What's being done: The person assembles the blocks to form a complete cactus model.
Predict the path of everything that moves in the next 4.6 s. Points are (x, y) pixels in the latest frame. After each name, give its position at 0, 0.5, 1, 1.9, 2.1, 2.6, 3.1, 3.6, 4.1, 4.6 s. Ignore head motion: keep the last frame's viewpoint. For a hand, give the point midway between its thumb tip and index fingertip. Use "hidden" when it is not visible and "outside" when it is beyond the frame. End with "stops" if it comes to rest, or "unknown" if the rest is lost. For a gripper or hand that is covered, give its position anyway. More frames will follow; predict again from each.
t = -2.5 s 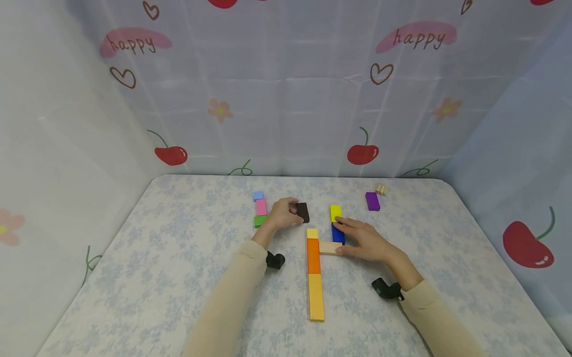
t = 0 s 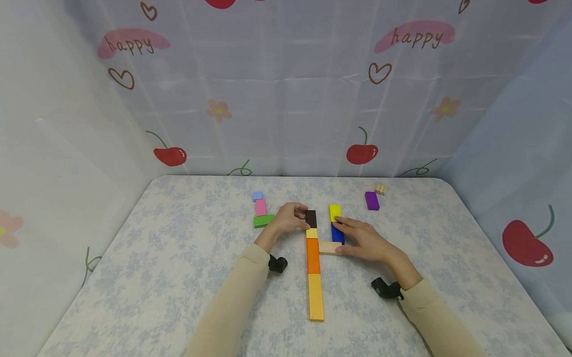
left hand: (312, 218) (312, 217) (313, 220) (318, 243) unknown

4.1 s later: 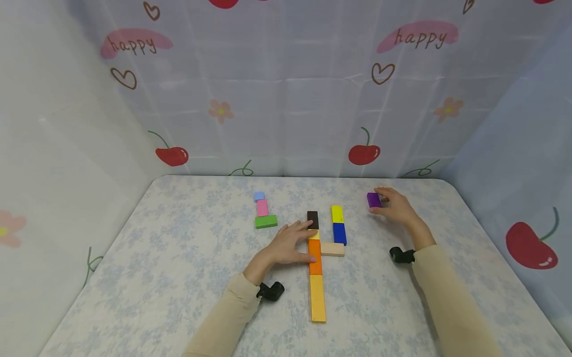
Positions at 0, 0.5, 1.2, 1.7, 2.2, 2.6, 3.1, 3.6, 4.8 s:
purple block: (374, 200) (373, 201) (371, 201) (370, 201) (367, 197) (351, 190) (326, 190) (314, 195) (312, 202)
right hand: (375, 199) (375, 202) (377, 202) (377, 201) (373, 198) (356, 191) (331, 190) (319, 195) (317, 202)

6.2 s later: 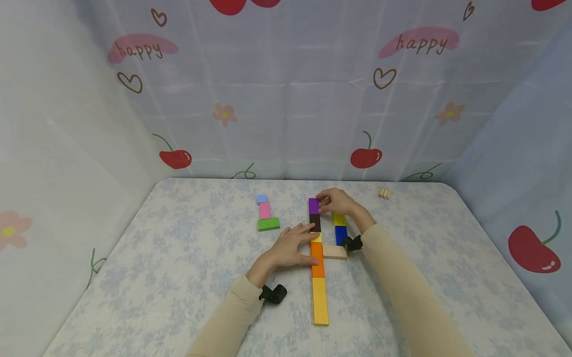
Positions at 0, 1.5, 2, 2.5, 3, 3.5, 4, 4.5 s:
small ridged wooden piece: (384, 193) (384, 193) (384, 192) (383, 193) (381, 192) (367, 182) (347, 179) (329, 180)
right hand: (319, 204) (388, 187) (389, 191) (389, 194) (386, 192) (373, 183) (353, 181) (335, 180)

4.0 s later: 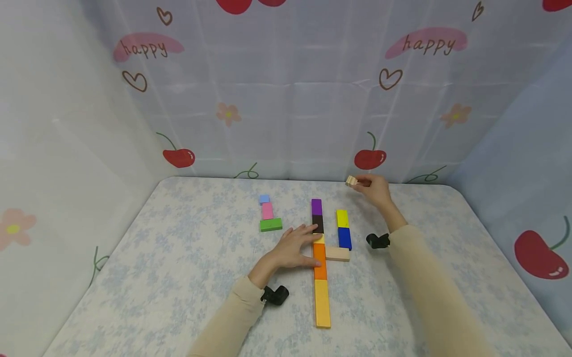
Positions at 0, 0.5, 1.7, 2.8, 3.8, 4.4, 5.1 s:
small ridged wooden piece: (351, 180) (333, 181) (317, 190) (316, 195) stops
right hand: (357, 182) (338, 181) (323, 189) (322, 193) (325, 188) (339, 208) (345, 227)

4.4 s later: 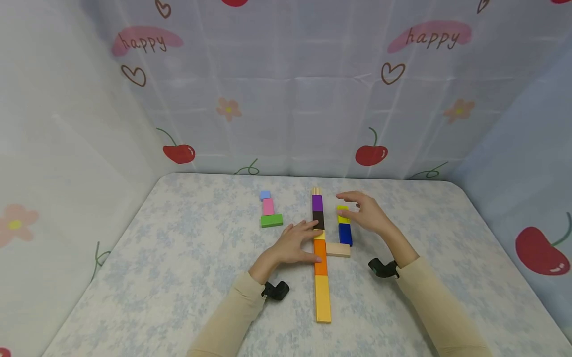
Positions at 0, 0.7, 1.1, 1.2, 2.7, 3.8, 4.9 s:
right hand: (340, 204) (346, 224) (344, 232) stops

